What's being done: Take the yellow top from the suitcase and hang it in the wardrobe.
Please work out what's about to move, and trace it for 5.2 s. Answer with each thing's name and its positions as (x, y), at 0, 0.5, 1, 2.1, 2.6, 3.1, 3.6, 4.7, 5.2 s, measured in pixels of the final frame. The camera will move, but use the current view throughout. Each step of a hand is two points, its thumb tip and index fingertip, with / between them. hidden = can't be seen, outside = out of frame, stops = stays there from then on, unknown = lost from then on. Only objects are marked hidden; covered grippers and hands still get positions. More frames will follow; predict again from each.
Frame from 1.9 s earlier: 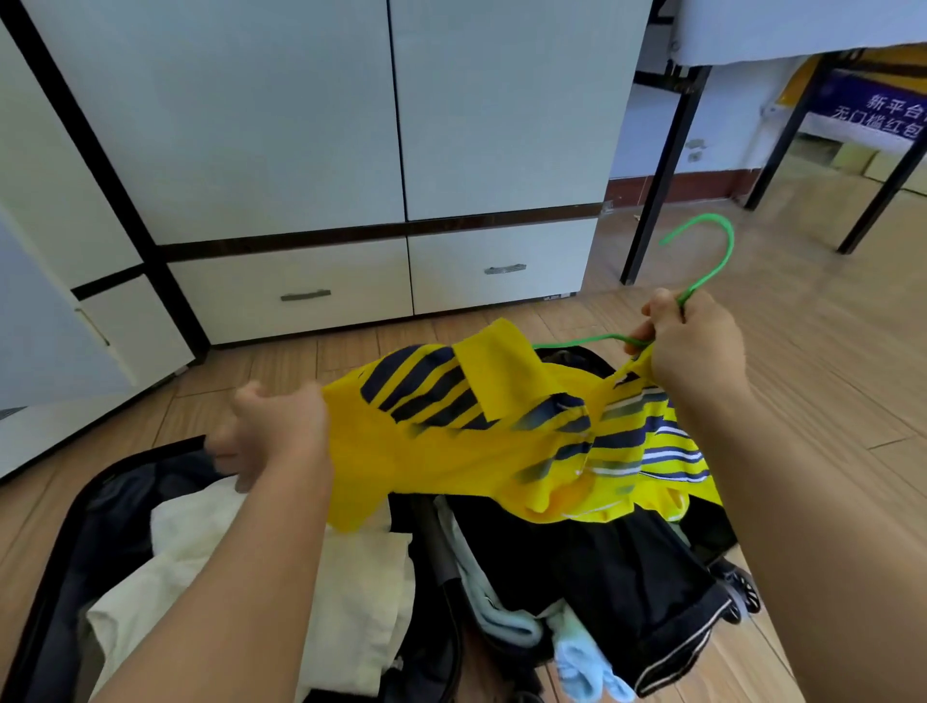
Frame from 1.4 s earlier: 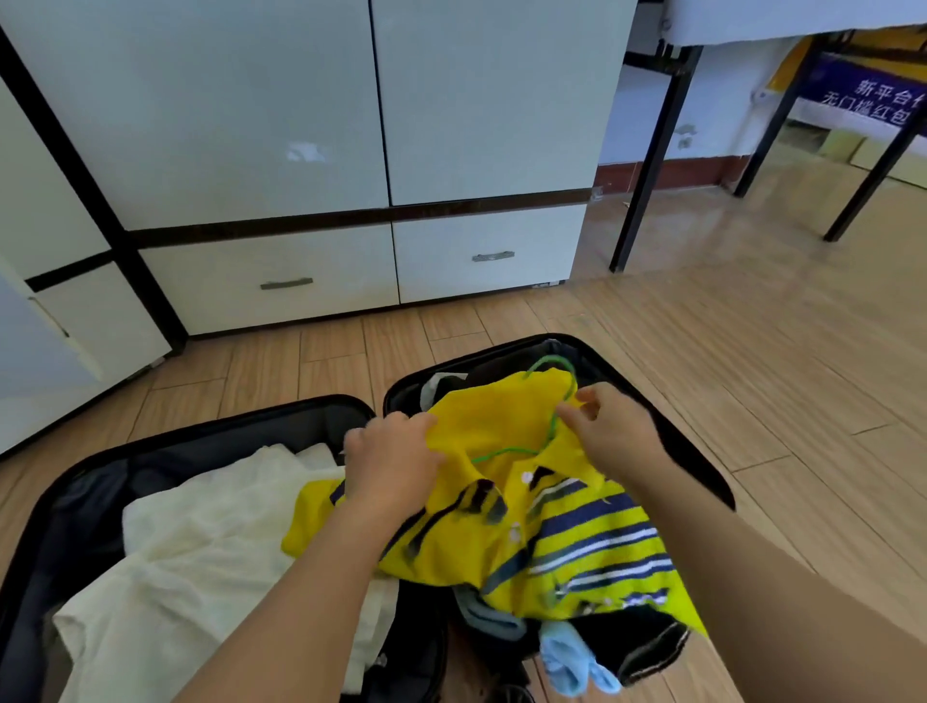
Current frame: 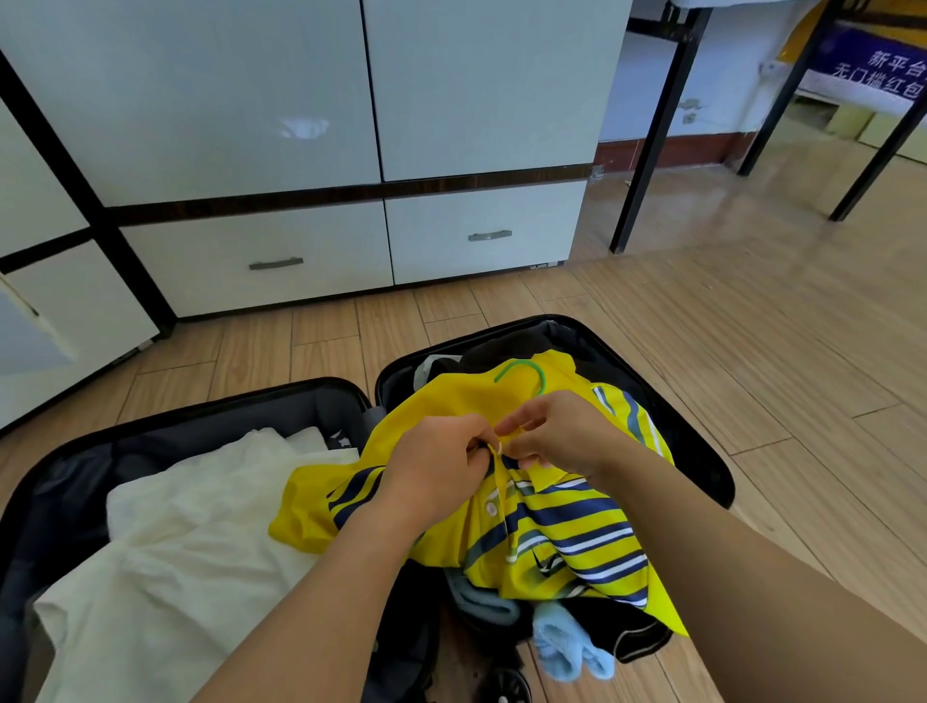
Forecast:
yellow striped polo shirt: (507, 507) (507, 508) (508, 508) (504, 505) (485, 443) outside hidden hidden hidden
bright green hanger: (539, 391) (539, 391) (539, 391) (512, 436) (472, 293) hidden hidden hidden hidden
left hand: (484, 442)/(500, 442) (493, 445)/(503, 432) (492, 457)/(496, 445) (463, 449)/(468, 431) (428, 336)/(441, 323) unknown
right hand: (506, 450)/(496, 436) (506, 447)/(496, 440) (501, 447)/(492, 440) (520, 444)/(549, 450) (488, 312)/(486, 312) unknown

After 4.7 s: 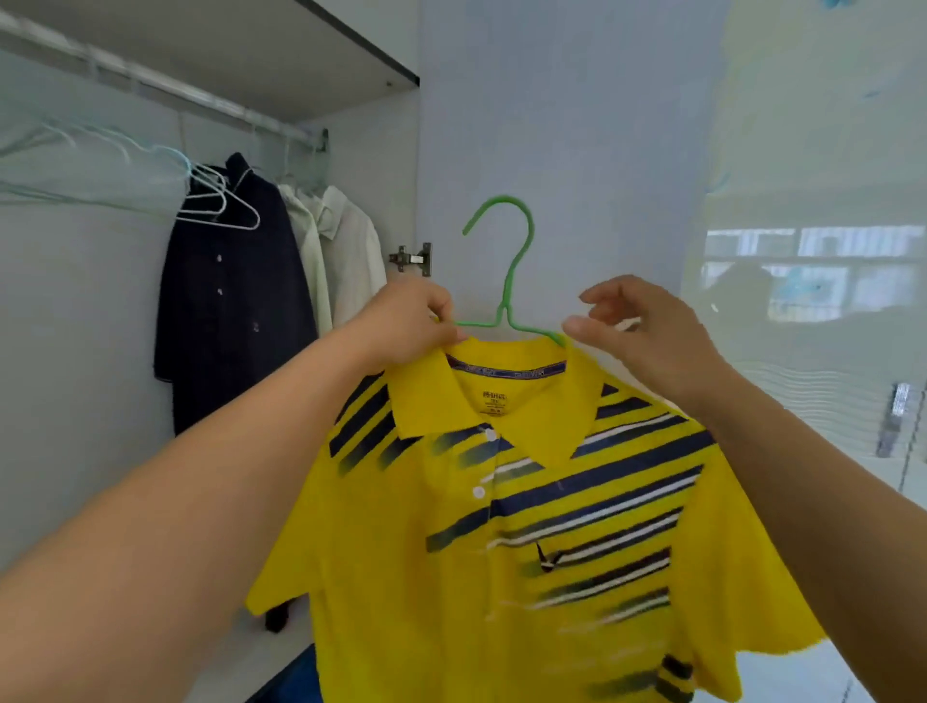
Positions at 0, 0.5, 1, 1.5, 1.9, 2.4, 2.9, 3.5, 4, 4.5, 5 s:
yellow striped polo shirt: (500, 536) (506, 531) (356, 445) (295, 371) (303, 350) (235, 313) (196, 272) (177, 299) (177, 299) hidden hidden
bright green hanger: (505, 312) (518, 257) (338, 254) (304, 225) (303, 218) (234, 164) (190, 103) (218, 146) (218, 146) hidden hidden
pale green wire hanger: hidden hidden hidden (151, 195) (142, 189) (96, 175) (93, 187) (125, 178) (247, 232) (528, 353) (788, 634)
left hand: (470, 329)/(449, 336) (447, 282)/(441, 247) (275, 282)/(268, 298) (245, 242)/(231, 240) (231, 219)/(231, 206) (193, 220)/(190, 204) (183, 238)/(180, 234) (198, 222)/(193, 207) (285, 274)/(284, 271) (513, 351)/(516, 353) (790, 641)/(776, 656)
right hand: (562, 322)/(571, 308) (583, 296)/(596, 320) (462, 325)/(469, 344) (368, 257)/(383, 271) (360, 253)/(377, 265) (275, 197)/(295, 211) (235, 167)/(243, 176) (181, 190)/(198, 202) (344, 253)/(347, 261) (636, 372)/(641, 376) outside

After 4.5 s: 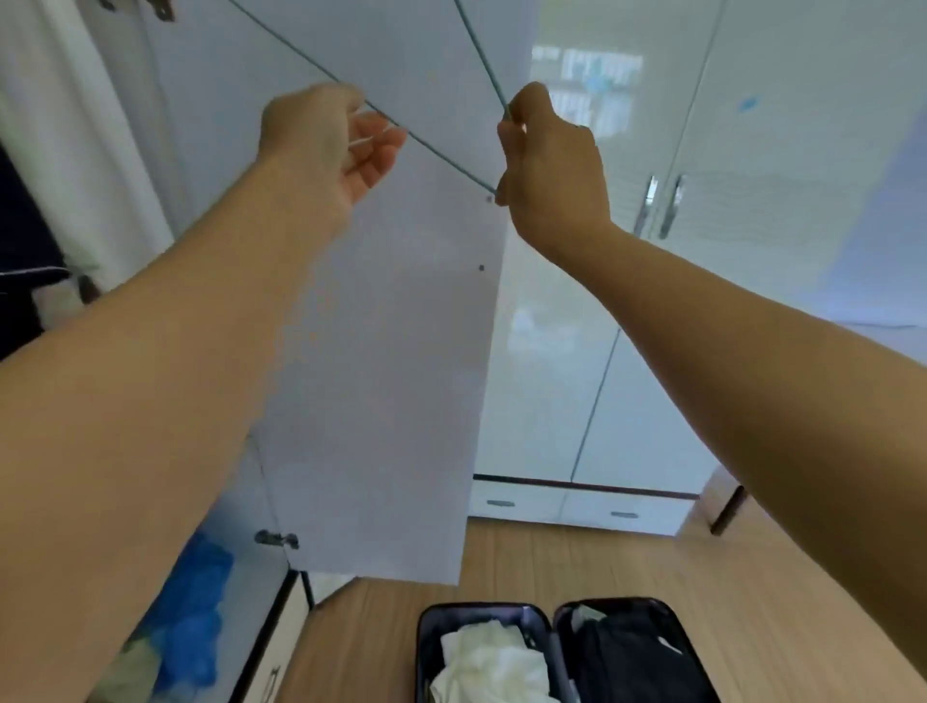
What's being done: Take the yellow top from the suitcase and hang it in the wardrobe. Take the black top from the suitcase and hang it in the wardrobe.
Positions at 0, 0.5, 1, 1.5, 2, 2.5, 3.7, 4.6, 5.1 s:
pale green wire hanger: (406, 72) (656, 346) (618, 532) (566, 668) (540, 695) outside stops
black top with white trim: (630, 664) (630, 664) (630, 664) (630, 664) (630, 664) (630, 686) (642, 621) (619, 673) (604, 664)
left hand: (357, 103)/(364, 103) (611, 360)/(598, 375) (572, 541)/(573, 541) (529, 659)/(536, 670) (518, 676)/(515, 679) (628, 678)/(613, 648) (587, 638)/(599, 634) (612, 653)/(609, 645) (583, 615)/(579, 604)
right hand: (515, 123)/(516, 132) (752, 404)/(733, 396) (696, 583)/(681, 583) (618, 693)/(613, 691) (626, 700)/(641, 691) (662, 657)/(655, 656) (677, 649)/(681, 632) (694, 657)/(663, 652) outside

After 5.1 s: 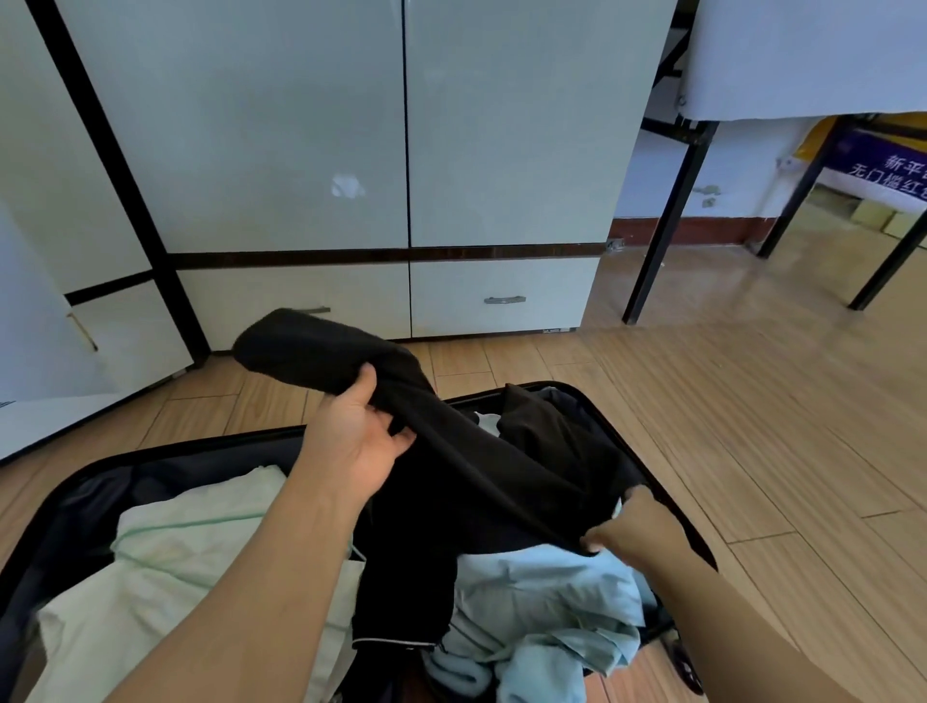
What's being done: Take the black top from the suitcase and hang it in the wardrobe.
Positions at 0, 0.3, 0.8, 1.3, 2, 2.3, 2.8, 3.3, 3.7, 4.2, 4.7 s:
black top with white trim: (456, 471) (493, 480) (552, 471) (569, 456) (507, 558) (516, 512) (516, 504) (521, 526) (512, 478) (558, 498) (509, 490)
left hand: (377, 361)/(381, 356) (527, 364)/(554, 378) (476, 508)/(418, 411) (438, 315)/(453, 314) (523, 393)/(542, 392) (487, 468)/(476, 390) (422, 369)/(422, 394) (461, 369)/(471, 366) (388, 383)/(399, 385) (545, 469)/(545, 404) (453, 392)/(475, 380)
right hand: (576, 542)/(615, 511) (506, 406)/(508, 383) (689, 324)/(621, 329) (788, 328)/(726, 321) (496, 434)/(494, 433) (587, 372)/(549, 382) (570, 441)/(589, 450) (536, 460)/(579, 441) (574, 432)/(557, 430) (565, 375)/(544, 394) (589, 470)/(580, 465)

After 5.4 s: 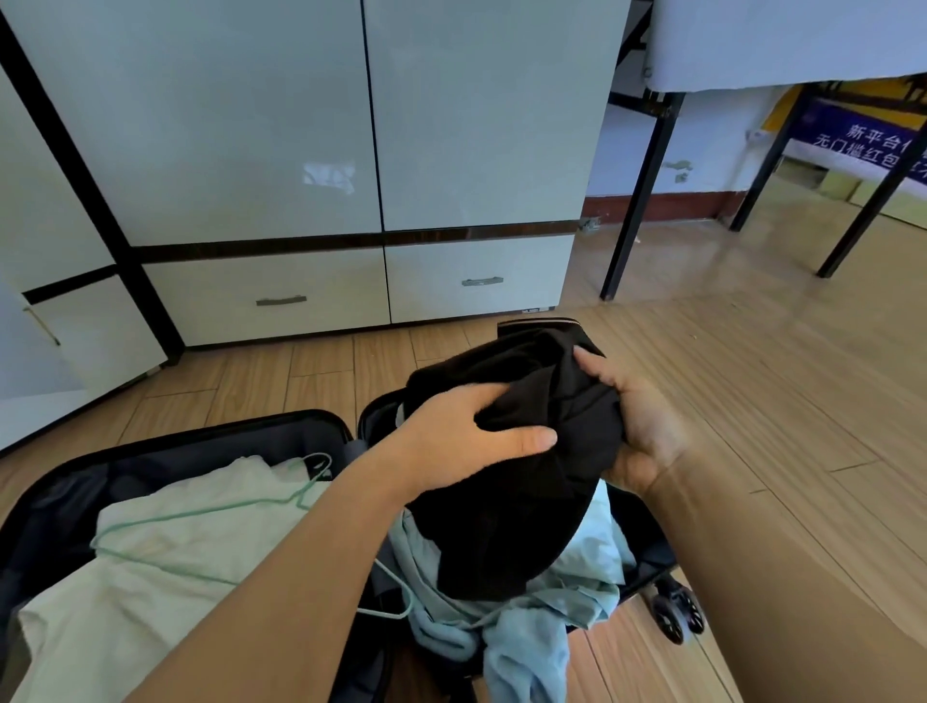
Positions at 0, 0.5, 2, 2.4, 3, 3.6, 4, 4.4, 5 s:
black top with white trim: (514, 471) (482, 415) (489, 416) (510, 475) (451, 450) (494, 443) (500, 469) (489, 471) (507, 437)
left hand: (552, 427)/(545, 411) (382, 311)/(418, 311) (411, 335)/(419, 345) (451, 502)/(443, 462) (387, 312)/(411, 332) (409, 413)/(411, 365) (490, 334)/(489, 377) (425, 344)/(432, 340) (447, 458)/(374, 365)
right hand: (565, 353)/(525, 374) (578, 422)/(554, 413) (596, 277)/(606, 281) (578, 363)/(578, 364) (459, 413)/(467, 406) (576, 317)/(566, 324) (521, 332)/(530, 349) (530, 346)/(507, 396) (604, 270)/(576, 278)

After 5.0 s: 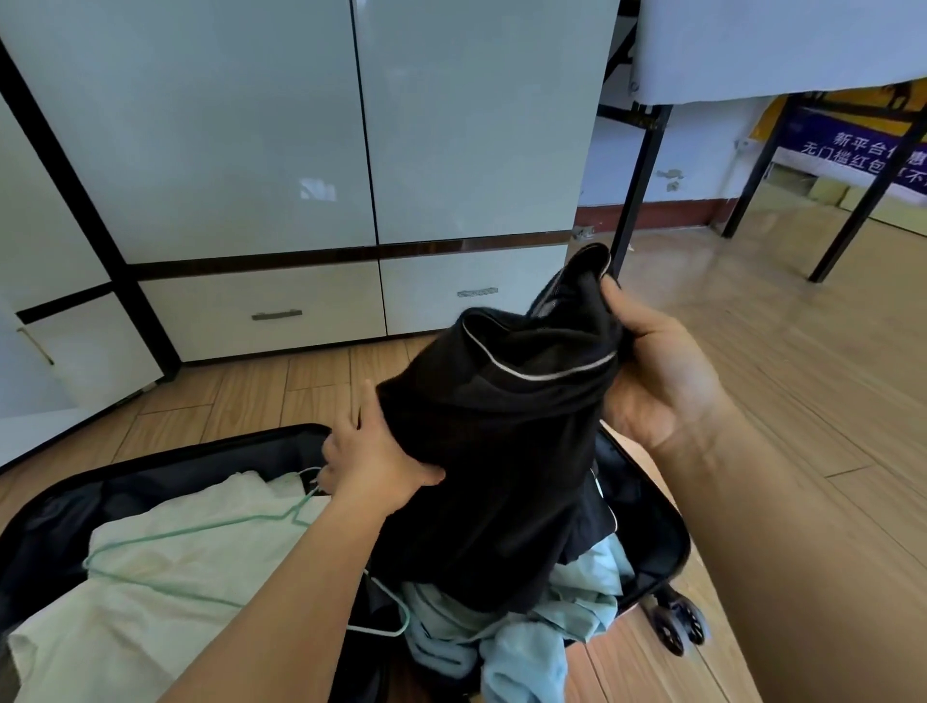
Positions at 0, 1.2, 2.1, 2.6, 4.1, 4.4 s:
black top with white trim: (500, 449) (511, 489) (479, 480) (516, 483) (554, 483) (524, 494)
left hand: (441, 471)/(367, 379) (453, 477)/(456, 450) (410, 352)/(408, 334) (431, 438)/(449, 420) (418, 331)/(421, 304) (493, 448)/(530, 401)
right hand: (591, 283)/(562, 291) (561, 311)/(537, 310) (562, 374)/(548, 365) (607, 306)/(598, 310) (668, 366)/(683, 343) (605, 420)/(616, 427)

